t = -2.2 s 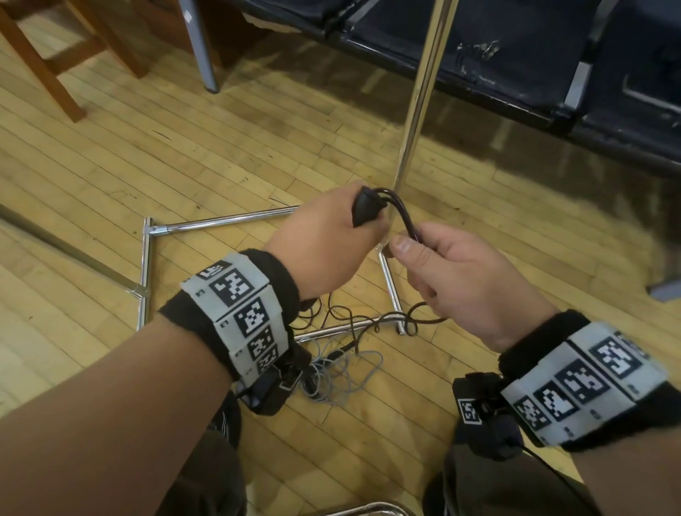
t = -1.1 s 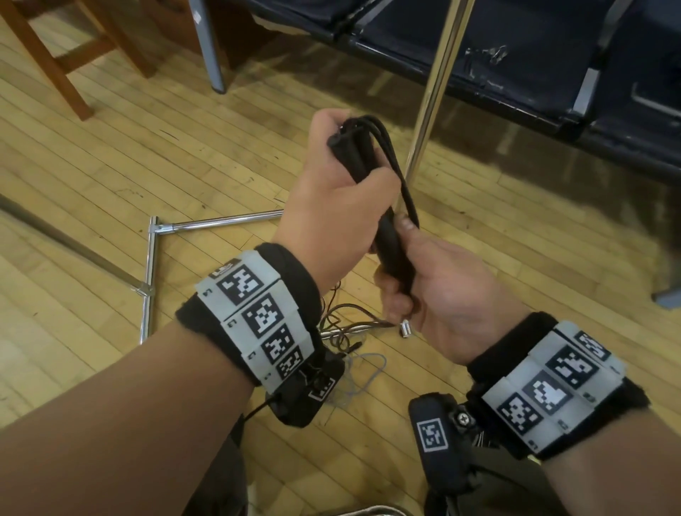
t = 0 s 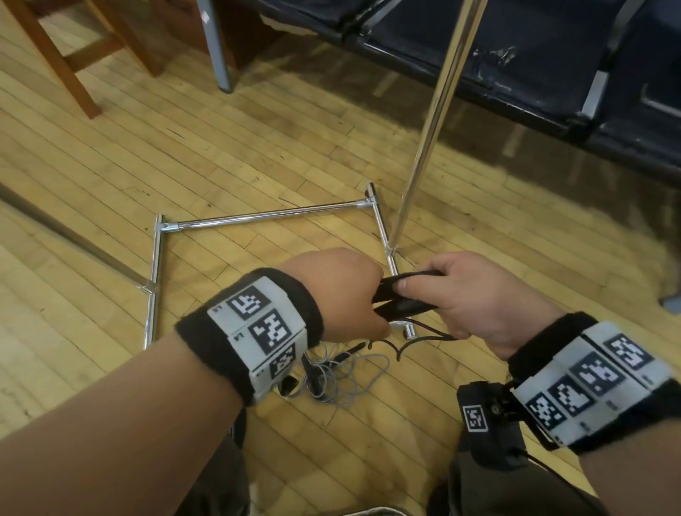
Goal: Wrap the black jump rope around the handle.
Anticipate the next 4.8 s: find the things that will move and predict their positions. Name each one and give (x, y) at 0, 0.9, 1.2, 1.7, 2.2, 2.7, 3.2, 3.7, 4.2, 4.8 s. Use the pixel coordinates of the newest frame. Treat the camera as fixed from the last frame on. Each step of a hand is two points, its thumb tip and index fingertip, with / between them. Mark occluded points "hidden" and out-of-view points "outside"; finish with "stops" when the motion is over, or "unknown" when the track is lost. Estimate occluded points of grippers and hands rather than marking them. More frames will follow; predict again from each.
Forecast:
black jump rope: (398, 297) (407, 278) (406, 276) (377, 259) (445, 321) (406, 214) (404, 277) (435, 319) (429, 217) (380, 217)
left hand: (391, 317)/(372, 295) (392, 298)/(395, 289) (397, 304)/(394, 289) (367, 276)/(360, 271) (415, 334)/(420, 338) (409, 245)/(403, 246) (376, 289)/(388, 278) (411, 323)/(410, 333) (433, 265)/(423, 264) (369, 253)/(365, 257)
right hand: (396, 280)/(404, 290) (419, 240)/(407, 269) (431, 237)/(418, 255) (404, 283)/(404, 280) (440, 284)/(437, 282) (422, 256)/(399, 263) (414, 293)/(423, 305) (420, 314)/(435, 297) (450, 236)/(441, 269) (411, 279)/(398, 288)

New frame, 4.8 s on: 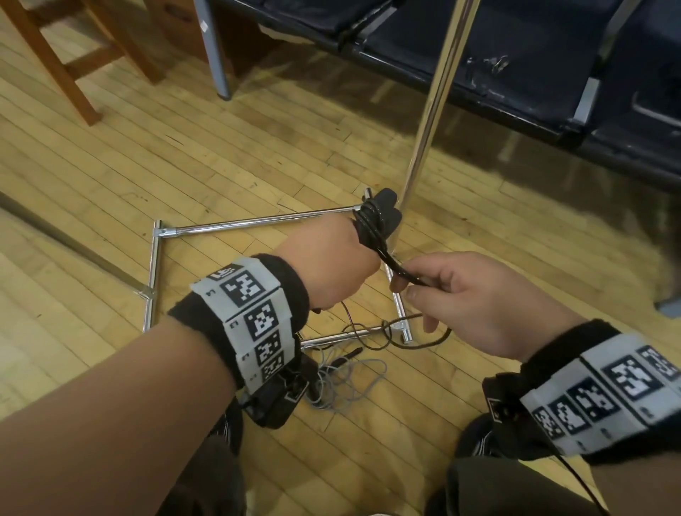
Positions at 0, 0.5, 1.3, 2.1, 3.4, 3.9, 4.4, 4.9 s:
black jump rope: (372, 223) (396, 330) (373, 225) (444, 345) (415, 331) (408, 302) (402, 236) (369, 239)
left hand: (363, 258)/(359, 263) (380, 334)/(366, 342) (367, 264)/(361, 274) (430, 368)/(411, 366) (392, 343)/(379, 339) (398, 303)/(383, 303) (394, 206)/(397, 237) (379, 223)/(380, 237)
right hand: (404, 284)/(391, 293) (391, 329)/(396, 330) (414, 282)/(408, 300) (427, 282)/(435, 298) (410, 287)/(400, 298) (414, 260)/(408, 303) (431, 204)/(403, 234) (394, 243)/(372, 241)

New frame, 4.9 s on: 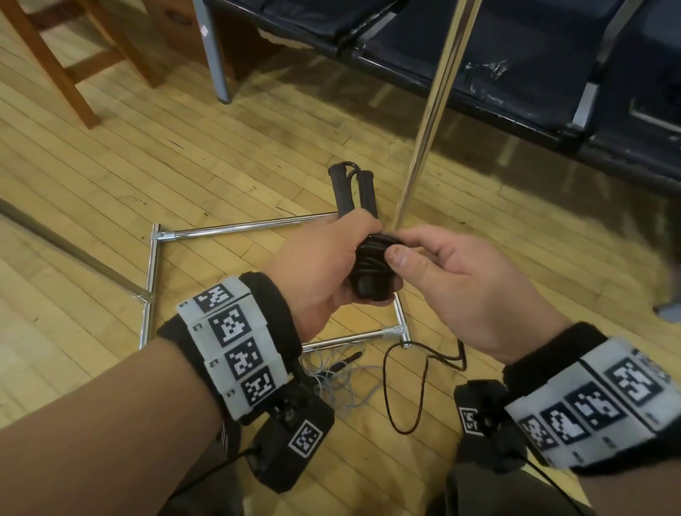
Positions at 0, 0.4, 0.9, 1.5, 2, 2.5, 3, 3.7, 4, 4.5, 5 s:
black jump rope: (368, 245) (379, 239) (414, 350) (374, 293) (373, 255) (371, 246) (397, 358) (366, 260) (386, 285) (388, 360) (364, 267)
left hand: (378, 229)/(380, 243) (392, 219)/(398, 232) (419, 386)/(413, 348) (369, 302)/(358, 301) (393, 230)/(389, 256) (372, 238)/(380, 240) (393, 373)/(391, 345) (394, 264)/(385, 258) (417, 272)/(410, 275) (391, 375)/(382, 363) (372, 277)/(364, 278)
right hand: (393, 250)/(372, 248) (435, 273)/(417, 263) (432, 327)/(434, 328) (389, 307)/(395, 318) (396, 291)/(396, 317) (393, 281)/(393, 307) (410, 314)/(415, 320) (391, 294)/(393, 317) (400, 294)/(399, 317) (401, 297)/(401, 310) (391, 281)/(398, 300)

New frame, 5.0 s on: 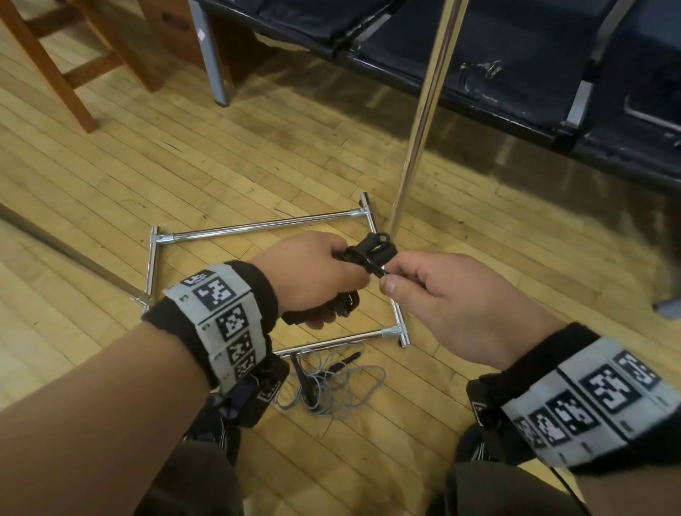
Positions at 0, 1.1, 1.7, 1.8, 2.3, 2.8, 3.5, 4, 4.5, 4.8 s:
black jump rope: (356, 266) (392, 344) (395, 340) (396, 331) (384, 314) (390, 307) (380, 298) (385, 301) (387, 308) (390, 311)
left hand: (365, 276)/(357, 277) (402, 371)/(395, 328) (397, 360)/(387, 349) (396, 350)/(396, 334) (384, 326)/(372, 335) (391, 324)/(384, 319) (375, 310)/(372, 309) (374, 314)/(370, 316) (373, 313)/(368, 320) (377, 322)/(372, 330)
right hand: (382, 279)/(390, 298) (404, 317)/(396, 324) (409, 301)/(410, 308) (407, 298)/(410, 304) (376, 279)/(398, 302) (420, 278)/(395, 271) (409, 278)/(388, 282) (404, 312)/(404, 296) (387, 322)/(395, 302) (397, 301)/(404, 297)

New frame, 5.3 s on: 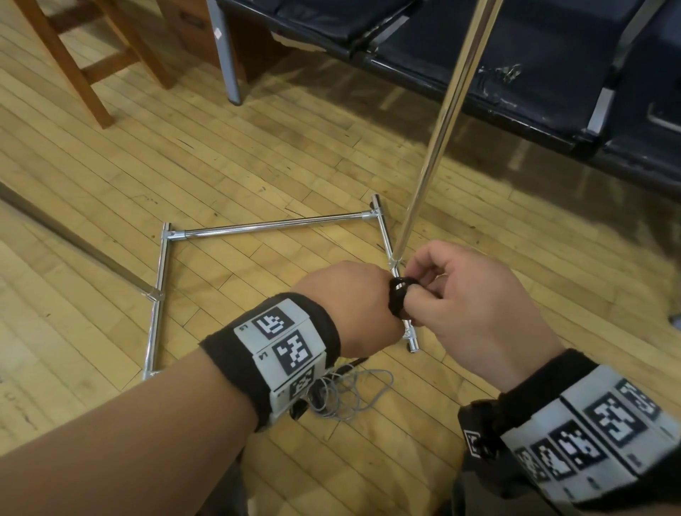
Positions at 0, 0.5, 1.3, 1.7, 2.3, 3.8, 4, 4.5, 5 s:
black jump rope: (399, 298) (399, 313) (410, 309) (403, 303) (411, 307) (414, 284) (394, 312) (383, 318) (394, 302)
left hand: (392, 310)/(382, 317) (390, 331)/(379, 334) (399, 322)/(387, 324) (399, 317)/(382, 323) (405, 322)/(388, 322) (424, 302)/(412, 294) (458, 264)/(407, 300) (450, 255)/(427, 300) (443, 250)/(443, 280)
right hand: (404, 289)/(407, 284) (407, 287)/(399, 285) (417, 283)/(416, 280) (409, 284)/(411, 279) (420, 281)/(423, 276) (434, 288)/(434, 266) (430, 284)/(435, 267) (426, 284)/(427, 269) (463, 253)/(427, 239)

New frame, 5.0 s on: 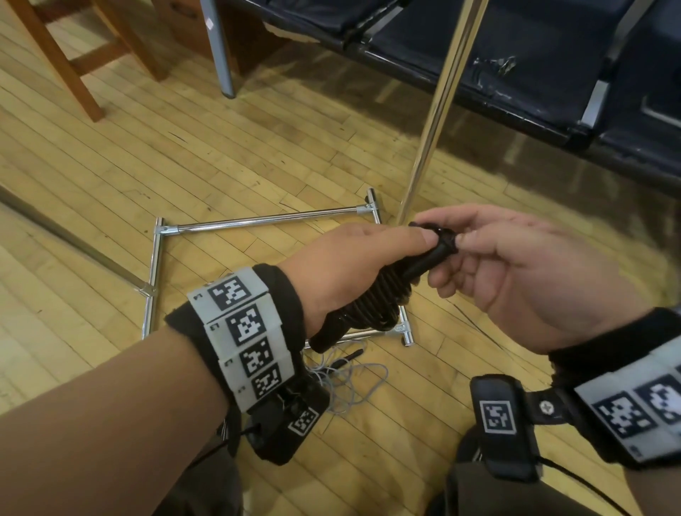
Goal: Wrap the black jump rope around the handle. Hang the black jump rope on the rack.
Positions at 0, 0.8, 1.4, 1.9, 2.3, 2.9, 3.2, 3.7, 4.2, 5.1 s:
black jump rope: (383, 294) (389, 294) (379, 289) (387, 288) (390, 286) (389, 279) (388, 279) (399, 288) (501, 320) hidden
left hand: (432, 240)/(432, 271) (448, 239)/(442, 281) (457, 257)/(410, 274) (433, 288)/(419, 267) (407, 313)/(394, 292) (409, 303)/(397, 289) (401, 305)/(391, 285) (416, 328)/(408, 292) (649, 215)/(565, 134) unknown
right hand: (453, 245)/(417, 229) (463, 217)/(433, 206) (451, 236)/(426, 217) (454, 223)/(429, 206) (432, 273)/(420, 247) (402, 266)/(400, 269) (430, 256)/(418, 262) (452, 249)/(436, 245) (564, 120)/(580, 94) unknown

